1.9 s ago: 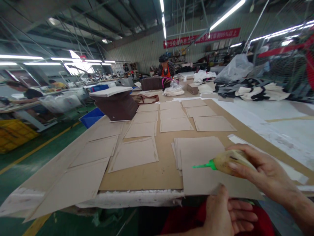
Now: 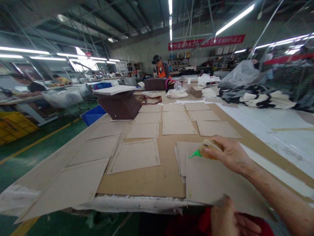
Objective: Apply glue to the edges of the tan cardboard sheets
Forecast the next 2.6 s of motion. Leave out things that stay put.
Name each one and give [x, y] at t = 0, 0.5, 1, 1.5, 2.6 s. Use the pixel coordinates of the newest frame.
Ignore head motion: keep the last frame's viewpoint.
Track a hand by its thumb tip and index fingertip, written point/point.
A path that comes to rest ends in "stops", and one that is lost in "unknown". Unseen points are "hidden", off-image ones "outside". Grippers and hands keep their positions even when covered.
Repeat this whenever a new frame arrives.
glue bottle with green nozzle: [210, 150] [216, 146] [259, 151] [278, 164] outside
tan cardboard sheet: [222, 181] [219, 182] [216, 180] stops
left hand: [221, 197]/[253, 228] [224, 192]/[250, 225] [223, 196]/[251, 225] [229, 192]/[246, 222] [229, 194]/[247, 219]
right hand: [205, 149]/[205, 146] [209, 144]/[213, 145] [249, 147]/[251, 149] [269, 161]/[268, 161] [306, 201]/[298, 195]

